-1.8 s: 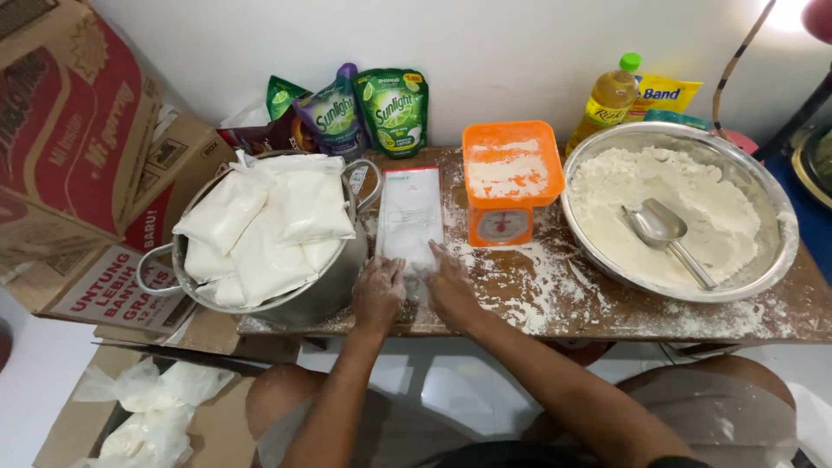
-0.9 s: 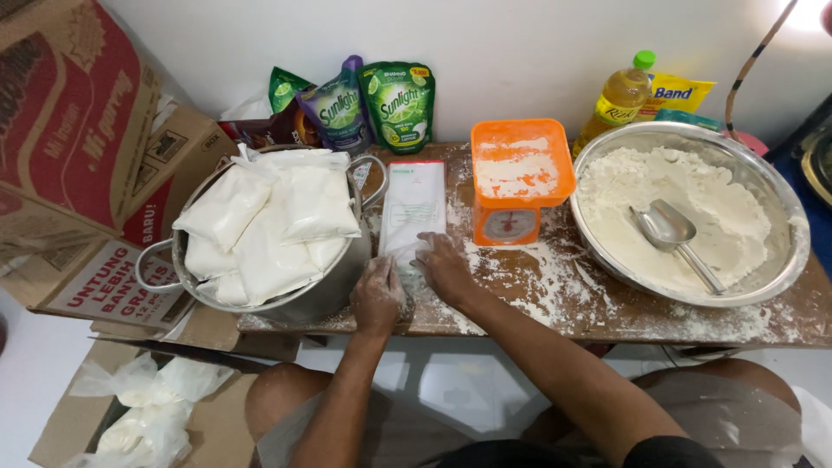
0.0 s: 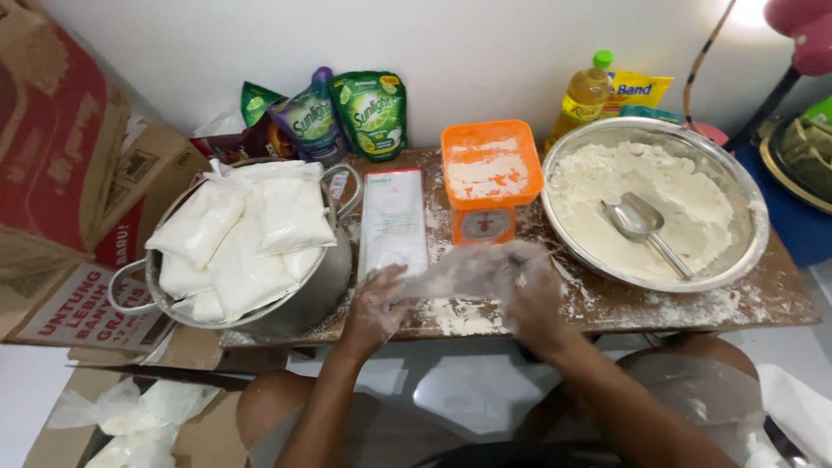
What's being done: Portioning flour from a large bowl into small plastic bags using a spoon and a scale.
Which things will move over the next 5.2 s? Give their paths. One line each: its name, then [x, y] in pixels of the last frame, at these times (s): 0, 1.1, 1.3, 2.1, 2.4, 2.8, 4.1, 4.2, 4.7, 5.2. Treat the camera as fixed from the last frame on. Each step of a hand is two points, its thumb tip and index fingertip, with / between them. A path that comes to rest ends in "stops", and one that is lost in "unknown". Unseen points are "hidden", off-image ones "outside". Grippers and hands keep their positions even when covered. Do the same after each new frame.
small clear plastic bag: [465, 272] [480, 300] [482, 299] [495, 283] [486, 291] [484, 298] [485, 301] [485, 305] [486, 288] [482, 289]
left hand: [413, 293]/[410, 265] [483, 310]/[479, 334] [508, 319]/[485, 341] [467, 298]/[462, 294] [464, 296]/[462, 293] [457, 286]/[460, 292] [456, 298]/[450, 298] [451, 294]/[450, 299] [462, 307]/[456, 295] [460, 294]/[459, 287]
right hand: [497, 255]/[500, 256] [489, 349]/[494, 321] [513, 322]/[515, 298] [501, 320]/[508, 317] [519, 305]/[517, 291] [508, 290]/[507, 299] [510, 292]/[503, 291] [515, 287]/[509, 298] [491, 318]/[505, 302] [503, 298]/[500, 304]

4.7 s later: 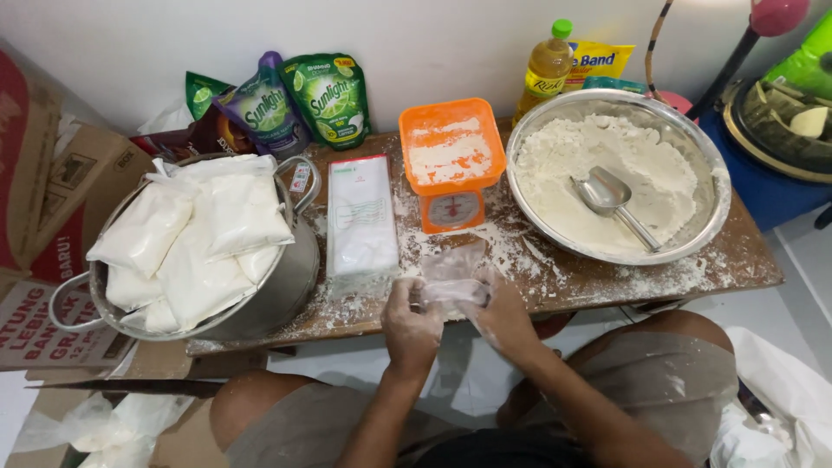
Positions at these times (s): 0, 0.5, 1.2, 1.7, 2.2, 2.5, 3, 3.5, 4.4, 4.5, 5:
small clear plastic bag: [452, 277] [449, 278] [505, 258] [590, 162] [589, 152] [606, 137] [611, 130] [602, 164] [613, 206] stops
metal scoop: [608, 198] [608, 198] [608, 198] [624, 191] [626, 192] [657, 217] [575, 204] [588, 197] [652, 200] [649, 199] [636, 204]
left hand: [430, 298]/[423, 286] [426, 284]/[425, 278] [475, 252]/[471, 272] [565, 159]/[564, 175] [563, 154]/[565, 170] [577, 138]/[579, 157] [574, 132]/[575, 152] [573, 159]/[574, 179] [593, 189]/[587, 201] [602, 192]/[593, 208] [602, 202]/[602, 218]
right hand: [460, 306]/[473, 289] [471, 285]/[468, 292] [506, 268]/[507, 257] [635, 212]/[649, 206] [645, 204]/[662, 176] [677, 229]/[689, 220] [598, 207]/[597, 187] [601, 197]/[596, 173] [710, 197]/[693, 200] [711, 189]/[693, 199] [668, 198]/[680, 203]

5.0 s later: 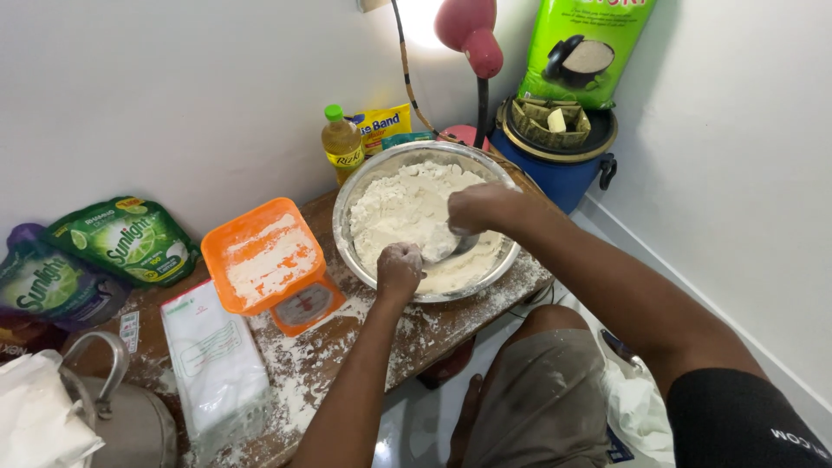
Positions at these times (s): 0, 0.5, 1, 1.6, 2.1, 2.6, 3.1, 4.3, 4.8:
small clear plastic bag: [429, 250] [415, 254] [405, 259] [413, 255] [421, 262] [425, 263] stops
metal scoop: [447, 242] [429, 249] [435, 215] [413, 208] [421, 216] [430, 225] [441, 225] stops
left hand: [417, 253]/[425, 266] [397, 266]/[396, 265] [389, 264]/[391, 265] [388, 262]/[393, 267] [393, 265]/[397, 270] [408, 264]/[406, 258] [402, 260]/[408, 263] [410, 261]/[410, 256] [405, 249]/[408, 244]
right hand: [466, 229]/[478, 229] [423, 234]/[430, 235] [467, 230]/[476, 227] [429, 245]/[442, 248] [439, 249]/[443, 255] [450, 247]/[455, 255] [460, 243]/[466, 246] [447, 256]/[451, 252] [443, 254]/[447, 251]

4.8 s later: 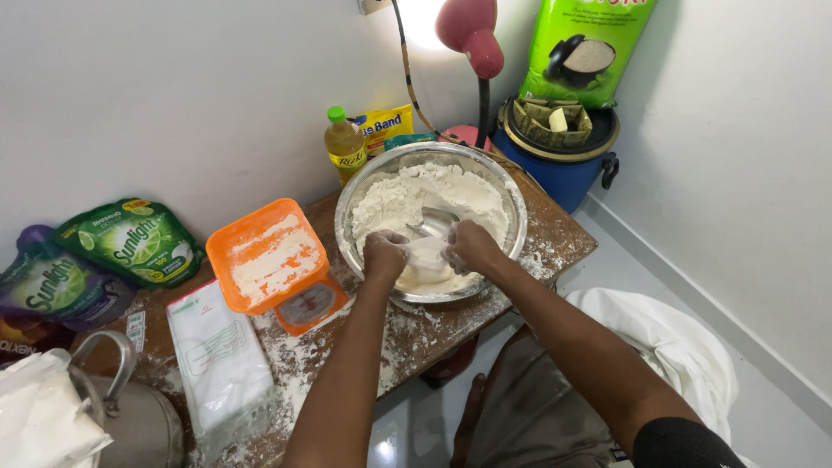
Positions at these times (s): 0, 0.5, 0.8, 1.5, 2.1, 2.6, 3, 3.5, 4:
small clear plastic bag: [426, 257] [435, 260] [434, 247] [302, 208] [236, 255] [241, 259] [247, 259] stops
left hand: [404, 250]/[407, 245] [407, 264]/[409, 263] [407, 253]/[414, 249] [242, 213]/[263, 207] [199, 254]/[199, 255] [201, 255]/[201, 259] [171, 270]/[173, 272] [325, 444]/[331, 448] [318, 452]/[326, 455]
right hand: [442, 255]/[446, 252] [447, 252]/[450, 257] [454, 243]/[453, 244] [327, 182]/[332, 185] [246, 219]/[258, 225] [239, 212]/[257, 233] [261, 210]/[281, 227] [382, 371]/[380, 389] [382, 378]/[384, 397]

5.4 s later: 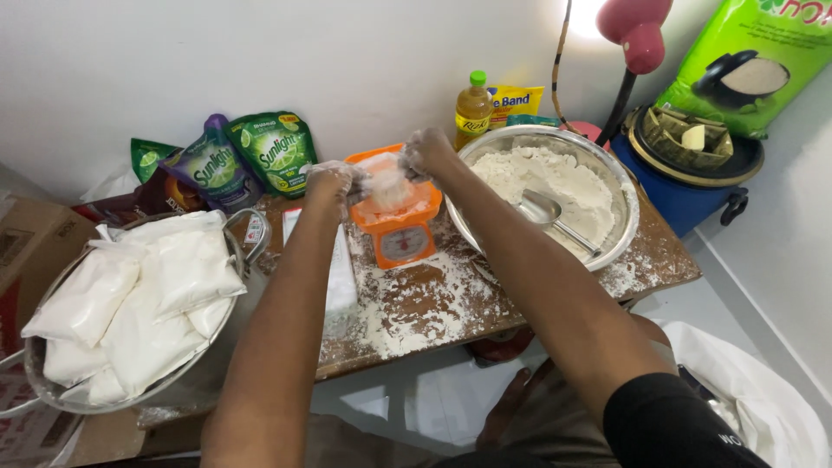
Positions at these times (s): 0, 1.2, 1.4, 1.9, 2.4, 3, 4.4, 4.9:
small clear plastic bag: [386, 183] [388, 179] [387, 181] [384, 185] [384, 181] [441, 128] [543, 227] [545, 222]
metal scoop: [543, 212] [543, 212] [543, 212] [543, 212] [543, 212] [543, 212] [570, 200] [606, 205]
left hand: [361, 172]/[356, 168] [363, 163]/[365, 172] [357, 161]/[354, 168] [355, 164]/[346, 148] [350, 160]/[348, 164] [413, 103]/[415, 101] [525, 212]/[520, 221] [524, 211]/[522, 220]
right hand: [401, 160]/[402, 158] [406, 145]/[403, 150] [395, 141]/[399, 156] [397, 156]/[393, 145] [402, 144]/[397, 150] [459, 93]/[457, 104] [573, 224]/[587, 218] [612, 212]/[618, 214]

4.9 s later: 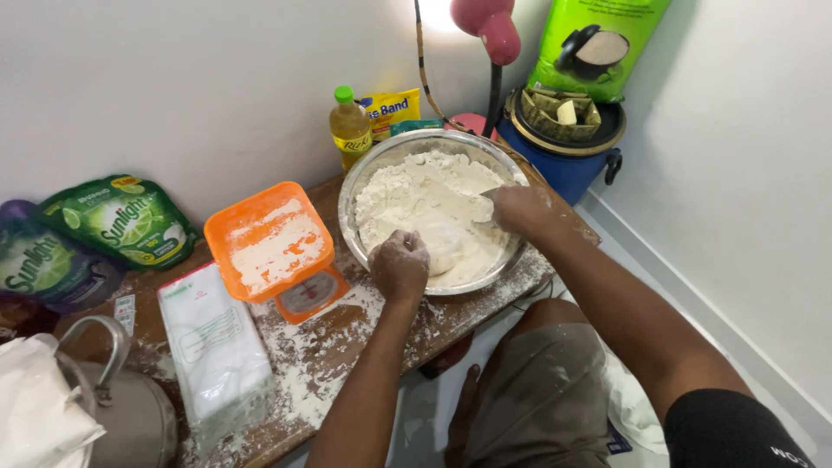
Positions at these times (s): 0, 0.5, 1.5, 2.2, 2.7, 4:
metal scoop: [491, 211] [444, 194] [466, 230] [443, 236] [440, 236] [429, 194]
right hand: [500, 215]/[507, 214] [455, 205]/[466, 200] [492, 216]/[492, 222] [436, 226]/[441, 214] [428, 204]/[433, 208] [441, 236]/[450, 240]

